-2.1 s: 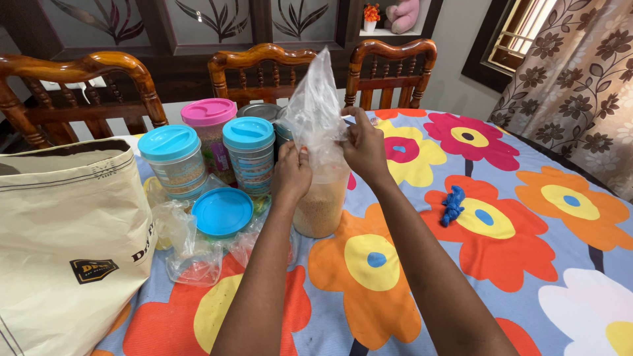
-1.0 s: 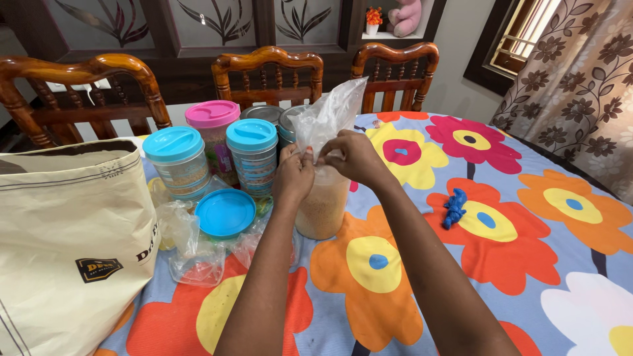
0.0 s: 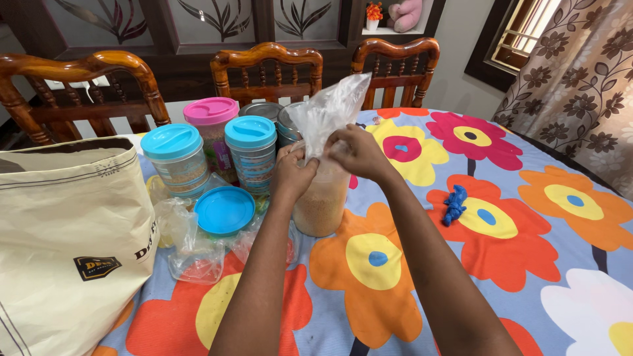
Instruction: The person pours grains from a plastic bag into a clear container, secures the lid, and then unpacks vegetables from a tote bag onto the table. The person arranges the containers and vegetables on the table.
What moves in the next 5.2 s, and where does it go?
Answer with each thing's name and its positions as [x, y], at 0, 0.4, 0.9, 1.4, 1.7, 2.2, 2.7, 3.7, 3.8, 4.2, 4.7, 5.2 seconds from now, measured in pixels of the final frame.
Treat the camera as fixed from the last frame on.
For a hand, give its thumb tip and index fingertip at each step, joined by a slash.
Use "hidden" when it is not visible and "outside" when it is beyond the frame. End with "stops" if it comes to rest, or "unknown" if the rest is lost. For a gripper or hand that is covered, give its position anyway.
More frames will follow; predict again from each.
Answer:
thin translucent plastic grain bag: [326, 114] [329, 114] [328, 119] [332, 120] [334, 118] [339, 117] [337, 121] [343, 112] [344, 107] [350, 94] [350, 104] [355, 107]
left hand: [316, 160]/[310, 156] [317, 158]/[303, 147] [314, 155]/[316, 151] [300, 148]/[300, 142] [321, 152]/[311, 147] [316, 142]/[306, 139] [310, 136]/[302, 138] [332, 164]/[313, 135] [332, 166]/[310, 130] [320, 158]/[303, 135] [315, 150]/[309, 130] [312, 152]/[306, 124]
right hand: [330, 155]/[331, 146] [332, 149]/[331, 146] [345, 146]/[336, 140] [336, 150]/[333, 142] [336, 148]/[335, 142] [338, 147]/[332, 132] [347, 141]/[332, 135] [346, 152]/[334, 101] [348, 153]/[332, 99] [356, 144]/[325, 99] [343, 157]/[332, 99] [343, 151]/[336, 102]

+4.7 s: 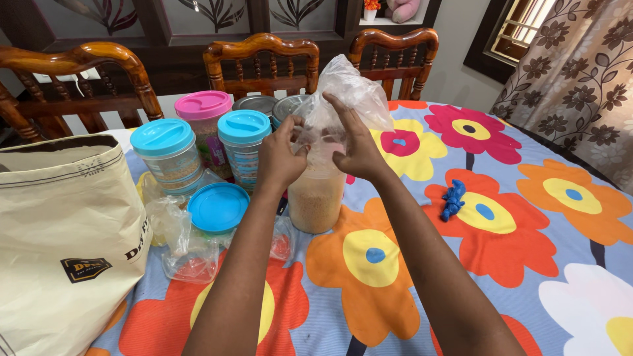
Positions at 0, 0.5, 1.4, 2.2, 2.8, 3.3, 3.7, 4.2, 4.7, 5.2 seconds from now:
thin translucent plastic grain bag: [345, 99] [349, 102] [330, 125] [321, 124] [298, 127] [291, 111] [208, 139] [172, 195] [178, 214] [181, 215]
flat round blue lid: [218, 207] [218, 207] [218, 207] [218, 207] [218, 207] [218, 207] [218, 207] [223, 210] [219, 207] [214, 186]
left hand: [309, 146]/[303, 125] [307, 148]/[301, 119] [313, 137]/[294, 116] [294, 141]/[282, 117] [301, 131]/[294, 110] [303, 144]/[265, 91] [246, 144]/[232, 120] [180, 200]/[186, 176] [181, 223]/[186, 213] [196, 233]/[183, 204]
right hand: [338, 153]/[326, 93] [339, 147]/[330, 97] [314, 174]/[310, 135] [338, 135]/[341, 105] [303, 163]/[323, 100] [319, 128]/[327, 86] [244, 159]/[243, 116] [246, 231]/[237, 225] [245, 211]/[241, 210] [239, 184]/[242, 178]

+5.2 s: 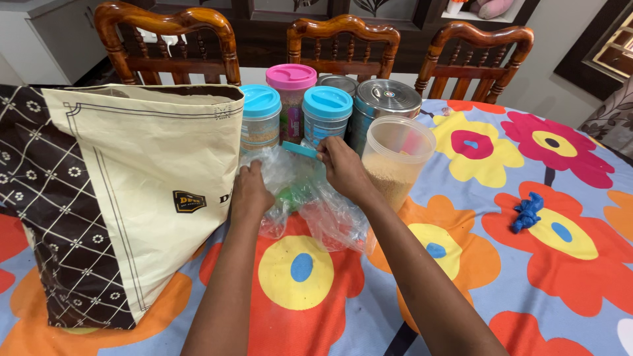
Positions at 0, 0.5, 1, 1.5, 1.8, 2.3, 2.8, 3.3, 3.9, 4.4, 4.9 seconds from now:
thin translucent plastic grain bag: [272, 170] [284, 167] [305, 180] stops
tall clear container of grains: [394, 164] [394, 164] [394, 164] [388, 177] [390, 174] [387, 174] [386, 176] [385, 177] [380, 178] [423, 164] [472, 140]
flat round blue lid: [302, 150] [311, 139] [385, 109] [408, 133] [394, 133] [390, 129] [388, 131] [387, 130] [387, 134] [435, 124] [487, 105]
large steel canister: [384, 111] [384, 111] [384, 111] [384, 111] [384, 111] [384, 111] [384, 111] [384, 111] [384, 111] [384, 111] [402, 111]
left hand: [265, 194]/[259, 165] [291, 177]/[279, 134] [312, 141]/[289, 114] [401, 166]/[361, 106] [403, 174]/[355, 113] [403, 176]/[369, 121] [402, 175]/[369, 119] [402, 175]/[368, 125] [395, 177]/[364, 123] [390, 152]/[378, 107] [387, 147]/[384, 108]
right hand: [320, 154]/[324, 149] [330, 137]/[334, 136] [430, 94]/[417, 86] [437, 126]/[434, 120] [418, 134]/[423, 124] [375, 162]/[376, 121] [375, 167]/[376, 120] [364, 156]/[376, 119] [371, 168]/[384, 117] [419, 155]/[440, 120] [461, 127]/[494, 105]

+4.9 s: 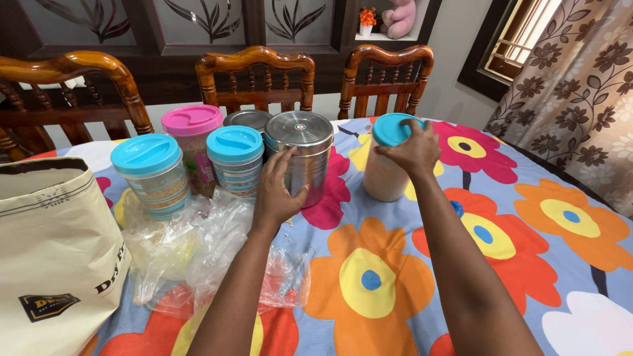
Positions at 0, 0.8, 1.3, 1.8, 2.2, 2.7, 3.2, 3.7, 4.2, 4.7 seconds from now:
large steel canister: [302, 156] [296, 160] [338, 146] [344, 144] stops
blue-lidded jar with blue striped print: [237, 163] [237, 163] [237, 163] [237, 163] [237, 169] [287, 149] stops
crinkled transparent plastic pouch: [284, 277] [284, 277] [284, 277] [284, 277] [284, 277] [284, 277] [284, 277] [284, 277] [284, 277] [264, 284]
left hand: [305, 186]/[293, 147] [297, 192]/[265, 156] [296, 196]/[274, 158] [249, 192]/[255, 183] [237, 207]/[213, 182] [251, 205]/[230, 176] [248, 208]/[224, 183] [249, 210]/[225, 185] [248, 207]/[222, 185] [225, 182]/[220, 167]
right hand: [378, 151]/[404, 126] [285, 173]/[315, 126] [324, 148]/[352, 124] [314, 160]/[328, 124] [225, 191]/[260, 142] [271, 165]/[309, 139] [279, 173]/[317, 146] [288, 176]/[318, 145] [286, 181]/[306, 158] [243, 270]/[232, 239]

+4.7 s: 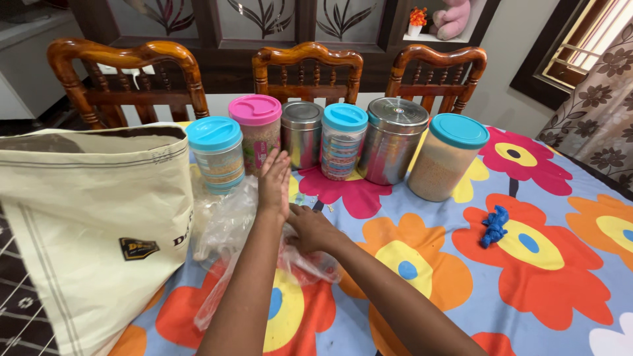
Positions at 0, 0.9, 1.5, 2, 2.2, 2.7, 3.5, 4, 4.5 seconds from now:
thin translucent plastic grain bag: [237, 222] [253, 221] [252, 214] [254, 214] [243, 221] [243, 232] [243, 225] [284, 187] [257, 204]
blue-lidded jar with orange print: [218, 154] [218, 154] [218, 154] [218, 154] [224, 159] [225, 159] [200, 143] stops
crumpled yellowish clear plastic bag: [210, 225] [246, 259] [246, 257] [243, 250] [239, 248] [244, 251] [236, 231] [285, 201] [257, 218]
crinkled transparent plastic pouch: [309, 259] [318, 241] [318, 241] [318, 241] [318, 241] [318, 241] [323, 212] [329, 225] [328, 226]
left hand: [282, 162]/[276, 149] [240, 247]/[247, 198] [244, 241]/[232, 222] [259, 231]/[257, 213] [235, 191]/[217, 189] [250, 178]/[195, 159] [229, 157]/[204, 155] [228, 158]/[193, 151] [231, 163]/[200, 155]
right hand: [289, 245]/[282, 215] [265, 237]/[256, 218] [254, 254]/[270, 183] [254, 245]/[260, 205] [255, 241]/[257, 211] [256, 244]/[257, 222] [260, 226]/[251, 204] [293, 196]/[288, 174] [274, 213]/[280, 195]

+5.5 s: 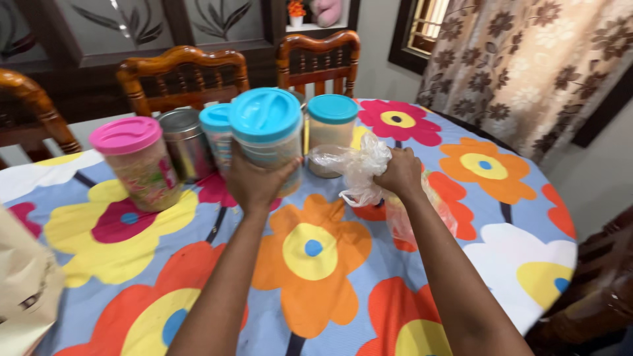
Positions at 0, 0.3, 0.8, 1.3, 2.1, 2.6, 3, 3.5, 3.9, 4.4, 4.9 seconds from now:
thin translucent plastic grain bag: [363, 170] [395, 171] [406, 207] [421, 203] [413, 190] stops
blue-lidded jar with orange print: [268, 138] [360, 144] [426, 136] [415, 143] [413, 138] [408, 142] [403, 142] [402, 142] [399, 140] stops
crumpled yellowish clear plastic bag: [361, 180] [388, 184] [399, 196] [411, 208] hidden hidden hidden hidden hidden hidden hidden
crinkled transparent plastic pouch: [420, 216] [439, 219] [460, 223] [455, 239] [466, 203] stops
left hand: [300, 161]/[242, 133] [380, 169]/[332, 136] [442, 160]/[398, 123] [425, 174]/[386, 138] [420, 172]/[383, 133] [396, 199]/[371, 159] [384, 194]/[368, 162] [395, 190]/[373, 155] [390, 183]/[370, 147] [389, 175]/[369, 139] [396, 175]/[367, 140]
right hand: [375, 176]/[382, 159] [403, 180]/[412, 164] [393, 207]/[402, 176] [421, 222]/[430, 185] [418, 187]/[430, 153] [394, 158]/[438, 122] [391, 158]/[435, 124] [392, 161]/[437, 125] [390, 167]/[424, 130] [393, 166]/[424, 131] [384, 151]/[409, 116]

